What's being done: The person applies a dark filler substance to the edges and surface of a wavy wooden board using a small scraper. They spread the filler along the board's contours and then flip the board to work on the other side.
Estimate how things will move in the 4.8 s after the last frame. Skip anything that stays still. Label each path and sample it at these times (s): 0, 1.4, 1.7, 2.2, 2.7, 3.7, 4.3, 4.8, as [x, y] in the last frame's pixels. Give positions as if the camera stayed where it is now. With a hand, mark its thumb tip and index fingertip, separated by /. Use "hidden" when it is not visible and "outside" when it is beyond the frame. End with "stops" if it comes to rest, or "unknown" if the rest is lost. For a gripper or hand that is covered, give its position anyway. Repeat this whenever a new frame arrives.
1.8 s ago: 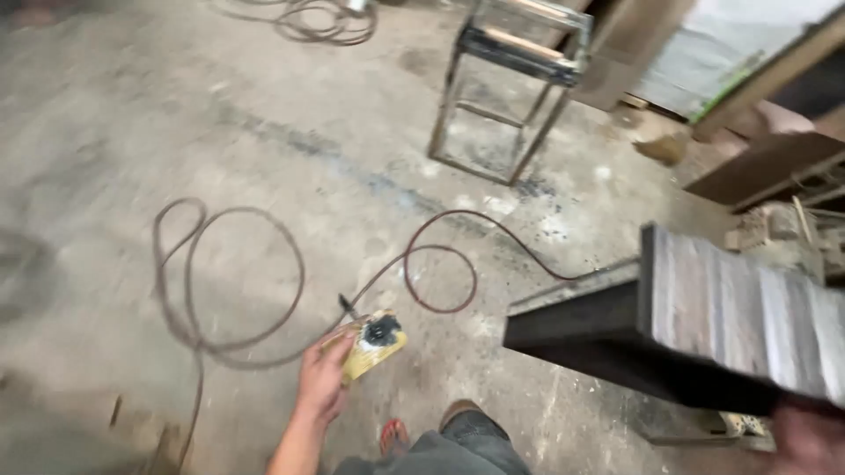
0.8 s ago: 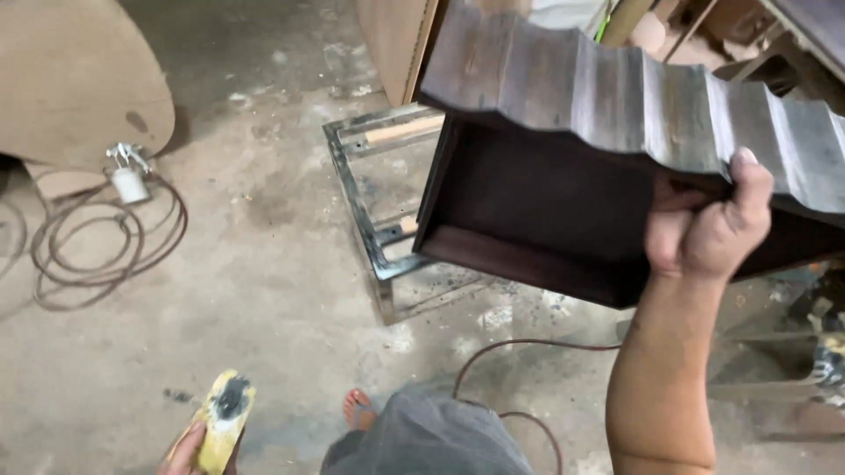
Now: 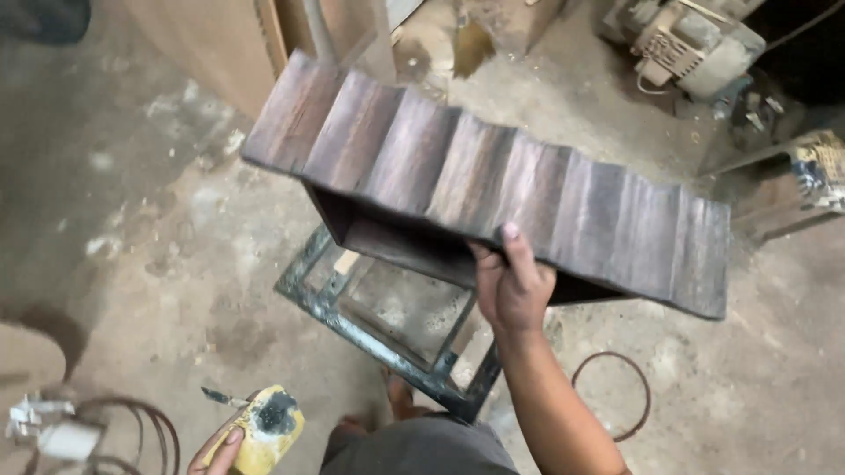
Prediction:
dark wooden drawer with wavy front: [488, 198] [408, 220] stops
yellow card with dark filler: [265, 427] [267, 250] [269, 262] [348, 333] [425, 387] [431, 379] stops
small metal scraper: [224, 398] hidden [289, 233] [386, 403] [422, 454] [435, 395] stops
left hand: [242, 422]/[254, 400] [261, 229]/[276, 235] [269, 245]/[288, 246] [349, 317]/[357, 313] [420, 371]/[428, 371] [417, 385]/[440, 371] stops
right hand: [510, 237]/[512, 241] [312, 259]/[310, 247] [278, 255]/[294, 246] [377, 408]/[387, 406] [424, 453]/[430, 446] [431, 394]/[433, 388] stops

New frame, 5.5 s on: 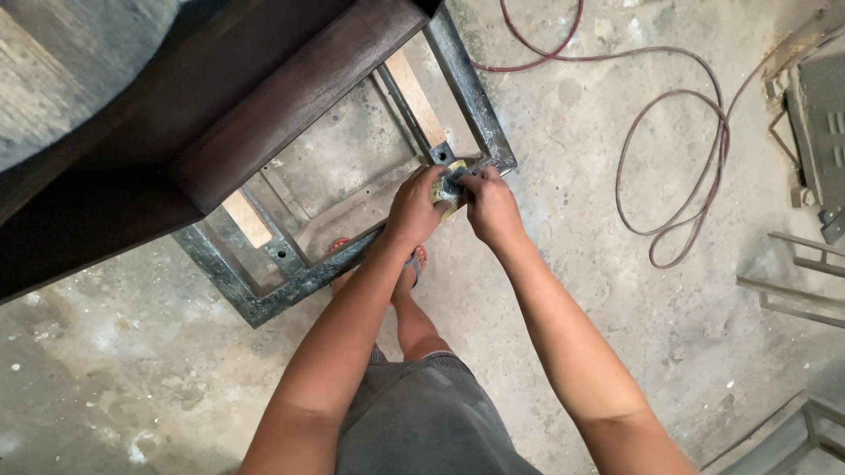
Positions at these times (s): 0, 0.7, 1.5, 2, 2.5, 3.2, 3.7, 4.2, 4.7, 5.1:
dark wooden drawer with wavy front: [172, 106] [172, 106] [172, 106] [172, 106] [172, 106] [172, 106] [172, 106] [149, 119] [166, 134] [166, 136]
yellow card with dark filler: [450, 186] [453, 189] [454, 186] [453, 187] [418, 249] outside outside outside outside outside
small metal scraper: [467, 185] [475, 194] [480, 194] [477, 188] [495, 261] [337, 399] outside outside outside outside
left hand: [449, 205]/[448, 171] [449, 207]/[449, 172] [448, 207]/[449, 171] [448, 205]/[448, 172] [412, 253]/[410, 215] outside outside outside outside outside
right hand: [467, 191]/[456, 185] [478, 203]/[470, 197] [486, 205]/[474, 197] [479, 201]/[466, 197] [499, 261]/[486, 253] [337, 424]/[345, 371] outside unknown

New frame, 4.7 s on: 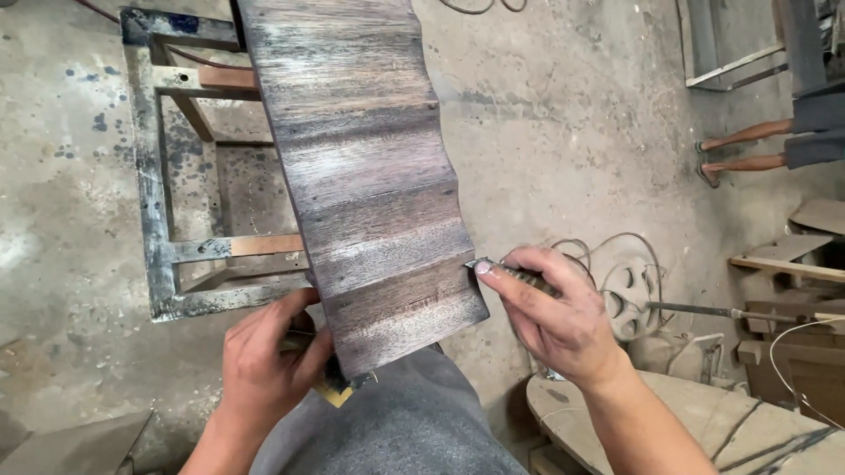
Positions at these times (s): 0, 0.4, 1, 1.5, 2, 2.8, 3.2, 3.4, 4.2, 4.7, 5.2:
dark wooden drawer with wavy front: [363, 152] [364, 152] [361, 161] [365, 148] [366, 148] [365, 151] [366, 154] [366, 156] [359, 142] [353, 143] [348, 141]
small metal scraper: [508, 273] [508, 270] [504, 302] [402, 320] [385, 315] [389, 320] [395, 352] [405, 358] [367, 272] [370, 281] [367, 286]
left hand: [333, 323]/[316, 302] [334, 326]/[316, 300] [326, 322]/[317, 296] [341, 318]/[329, 292] [344, 322]/[329, 293] [344, 322]/[330, 290] [346, 322]/[333, 292] stops
right hand: [505, 285]/[485, 273] [515, 285]/[492, 270] [517, 320]/[491, 306] [431, 346]/[401, 323] [395, 328]/[357, 311] [415, 353]/[378, 324] [417, 382]/[370, 357] [413, 395]/[373, 362] [405, 295]/[366, 271] [404, 308]/[353, 287] [402, 314]/[352, 291]

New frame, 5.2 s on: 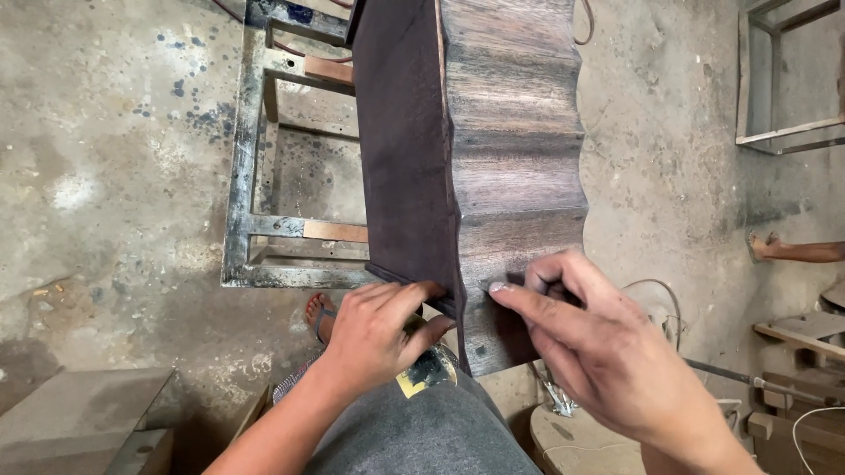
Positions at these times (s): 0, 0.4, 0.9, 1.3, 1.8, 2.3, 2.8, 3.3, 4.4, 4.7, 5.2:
dark wooden drawer with wavy front: [486, 152] [485, 142] [485, 142] [485, 142] [485, 142] [485, 142] [493, 135] [508, 142] [507, 150] [499, 139] [495, 131]
yellow card with dark filler: [425, 373] [342, 339] [283, 345] [267, 364] [258, 406] [318, 344] [410, 387] [411, 380] [414, 372] [424, 369] [427, 367]
small metal scraper: [508, 290] [591, 411] [333, 388] [306, 368] [306, 361] [645, 340] [609, 229] [612, 236] [620, 261] [551, 244] [496, 234]
left hand: [452, 319]/[436, 293] [313, 294]/[316, 306] [249, 374]/[249, 339] [245, 394]/[241, 344] [242, 418]/[244, 372] [289, 340]/[289, 325] [402, 331]/[403, 289] [413, 315]/[403, 316] [418, 313]/[407, 313] [442, 312]/[426, 304] [450, 315]/[427, 301]
right hand: [537, 322]/[497, 292] [586, 415]/[569, 389] [350, 413]/[327, 394] [322, 382]/[292, 375] [323, 368]/[296, 369] [647, 374]/[638, 350] [615, 249]/[606, 230] [610, 253]/[596, 231] [651, 280]/[627, 260] [581, 275]/[558, 249] [524, 266]/[493, 237]

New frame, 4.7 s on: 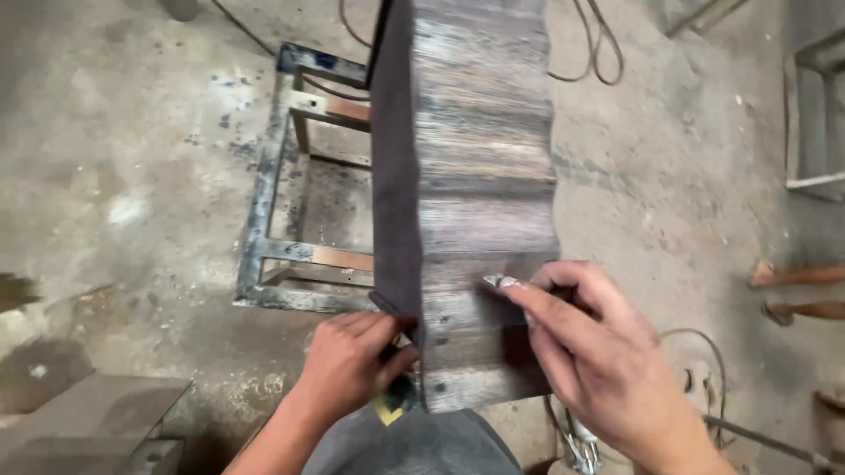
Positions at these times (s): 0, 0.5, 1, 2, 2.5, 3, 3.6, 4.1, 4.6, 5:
dark wooden drawer with wavy front: [469, 178] [466, 170] [468, 166] [466, 154] [465, 153] [465, 152] [465, 156] [473, 148] stops
small metal scraper: [508, 284] [455, 270] [522, 222] [462, 191] [454, 187] [450, 189] [455, 195] [567, 202] stops
left hand: [417, 345]/[402, 336] [424, 349]/[404, 333] [423, 348]/[397, 339] [426, 352]/[402, 335] [425, 352]/[401, 336] [428, 353]/[403, 335] [425, 351]/[405, 332] [409, 350]/[390, 348] stops
right hand: [539, 318]/[514, 289] [483, 304]/[449, 273] [540, 263]/[516, 225] [493, 218]/[461, 193] [479, 214]/[450, 192] [478, 219]/[448, 194] [492, 225]/[463, 196] [584, 224]/[567, 205] [587, 231]/[568, 209] [590, 229]/[567, 207]

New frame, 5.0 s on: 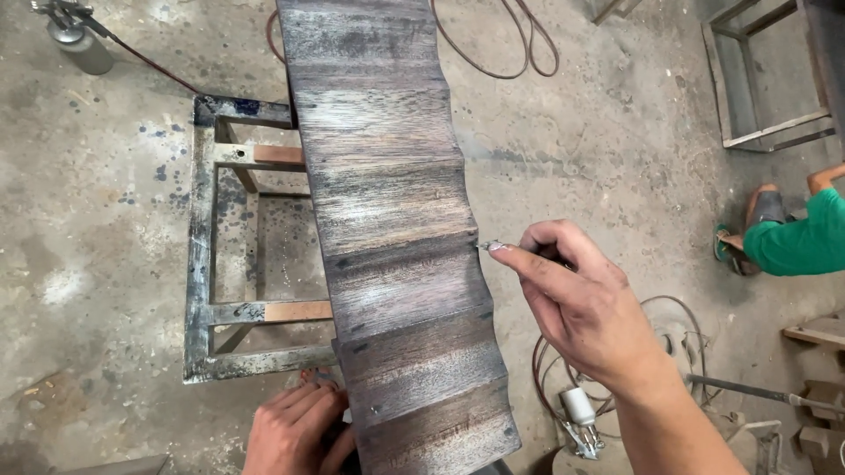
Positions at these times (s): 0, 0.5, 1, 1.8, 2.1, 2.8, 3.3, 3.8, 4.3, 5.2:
dark wooden drawer with wavy front: [391, 211] [389, 208] [389, 211] [391, 215] [393, 183] [393, 183] [393, 183] [393, 183] [379, 182] [375, 142]
yellow card with dark filler: hidden hidden hidden hidden [262, 461] [382, 376] [390, 303] [226, 304] [259, 369] [226, 337]
small metal scraper: [499, 247] [487, 247] [516, 289] [498, 300] [606, 286] [478, 340] [467, 272] [523, 246] [500, 291] [480, 179]
left hand: [364, 416]/[344, 414] [361, 415]/[343, 418] [359, 416]/[341, 416] [361, 416]/[342, 418] [238, 399]/[250, 395] [352, 415]/[349, 333] [359, 322]/[371, 259] [206, 289]/[227, 271] [263, 358]/[272, 368] [198, 304]/[267, 375]
right hand: [523, 271]/[495, 255] [506, 271]/[481, 252] [528, 296]/[495, 280] [536, 319]/[496, 296] [597, 299]/[575, 274] [519, 360]/[487, 352] [497, 292]/[446, 279] [549, 276]/[522, 251] [537, 309]/[508, 290] [502, 200]/[481, 180]

